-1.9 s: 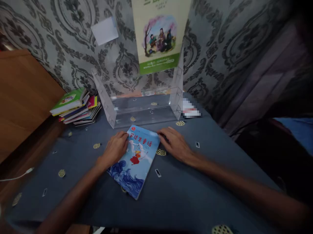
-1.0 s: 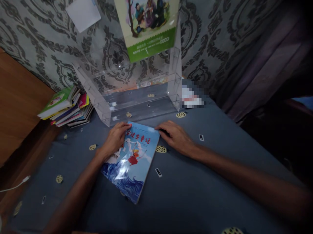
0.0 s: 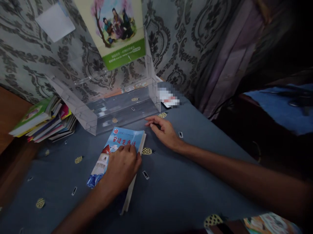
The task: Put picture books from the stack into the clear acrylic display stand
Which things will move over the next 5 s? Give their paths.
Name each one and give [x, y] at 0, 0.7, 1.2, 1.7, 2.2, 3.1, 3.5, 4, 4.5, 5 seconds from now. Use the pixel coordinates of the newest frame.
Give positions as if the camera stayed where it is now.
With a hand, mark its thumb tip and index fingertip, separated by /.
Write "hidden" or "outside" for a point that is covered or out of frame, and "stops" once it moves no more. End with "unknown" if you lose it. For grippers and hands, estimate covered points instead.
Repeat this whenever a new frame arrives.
left hand: [137, 152]/[134, 154] [138, 155]/[134, 151] [128, 159]/[130, 148] [118, 145]/[116, 135] [129, 141]/[133, 132] [135, 150]/[141, 142] [133, 168]/[142, 157] [125, 210]/[137, 191] [117, 233]/[125, 213] [96, 216]/[101, 199]
right hand: [151, 124]/[145, 121] [147, 137]/[140, 137] [138, 143]/[136, 140] [131, 151]/[129, 143] [133, 153]/[130, 129] [135, 157]/[134, 132] [138, 165]/[133, 136] [142, 180]/[131, 154] outside/[116, 215] outside/[116, 216]

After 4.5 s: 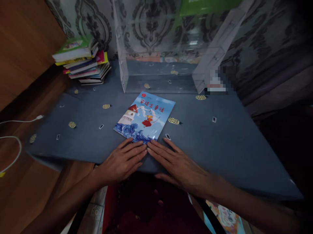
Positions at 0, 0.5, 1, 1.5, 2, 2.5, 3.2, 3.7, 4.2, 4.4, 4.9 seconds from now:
blue fairy-tale picture book: [146, 119] [146, 119] [146, 120] [144, 120] [150, 111] [167, 111] [160, 124] [161, 125] [161, 126] [160, 125] [160, 123]
left hand: [139, 162]/[150, 152] [124, 146]/[131, 137] [118, 135]/[122, 133] [136, 108]/[131, 109] [144, 96]/[137, 99] [140, 110]/[147, 105] [140, 112]/[146, 104] [163, 104]/[169, 98] [170, 98]/[179, 95] [170, 99]/[177, 95] [172, 107]/[181, 104]
right hand: [154, 173]/[144, 150] [154, 170]/[144, 150] [154, 168]/[142, 149] [152, 161]/[145, 153] [157, 145]/[150, 146] [198, 88]/[175, 99] [181, 112]/[176, 111] [180, 113]/[173, 112] [176, 106]/[169, 98] [175, 107]/[169, 99] [180, 121]/[171, 112]

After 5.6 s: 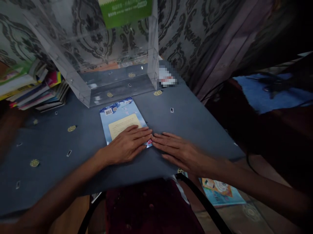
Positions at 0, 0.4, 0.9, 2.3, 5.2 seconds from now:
blue fairy-tale picture book: [125, 127] [125, 128] [125, 132] [121, 104] outside
left hand: [146, 145]/[154, 136] [142, 161]/[148, 147] [104, 163]/[118, 153] [92, 99]/[103, 106] unknown
right hand: [162, 154]/[149, 144] [163, 154]/[148, 146] [154, 148]/[144, 142] unknown

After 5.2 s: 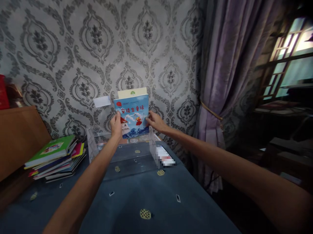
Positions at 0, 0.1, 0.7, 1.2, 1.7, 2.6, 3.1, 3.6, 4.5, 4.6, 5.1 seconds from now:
blue fairy-tale picture book: [133, 117] [135, 119] [136, 123] [136, 122] [136, 122] [136, 123] [136, 123] [136, 123] [132, 97] stops
right hand: [146, 119]/[144, 116] [148, 121]/[146, 117] [149, 120]/[147, 113] [145, 115]/[142, 112] [145, 115]/[142, 113] [141, 100]/[140, 106] [142, 105]/[143, 109] [145, 113]/[148, 116] [144, 86]/[148, 90] stops

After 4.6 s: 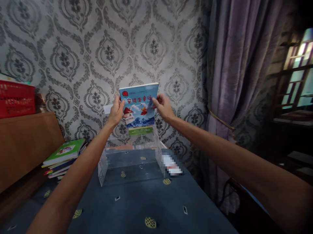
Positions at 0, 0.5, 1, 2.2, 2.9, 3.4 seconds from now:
blue fairy-tale picture book: [139, 106] [140, 105] [142, 106] [138, 106] [139, 113] [141, 116]
left hand: [127, 99]/[125, 99] [129, 97]/[127, 98] [133, 111]/[132, 109] [131, 113]/[130, 114] [131, 118]/[131, 117] [131, 118]/[130, 119]
right hand: [151, 97]/[154, 100] [152, 97]/[154, 99] [152, 101]/[155, 101] [148, 105]/[150, 100] [150, 112]/[150, 107] [154, 119]/[151, 123]

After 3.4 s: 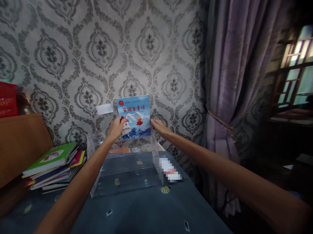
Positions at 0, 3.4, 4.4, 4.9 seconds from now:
bright green picture book: [51, 157] [46, 157] [45, 160] [44, 169]
left hand: [124, 119]/[124, 121] [67, 160]/[59, 154] [50, 169]/[54, 163] [41, 186]/[54, 170]
right hand: [150, 119]/[146, 124] [133, 214]/[134, 207] [134, 221]/[133, 219] [132, 220]/[131, 221]

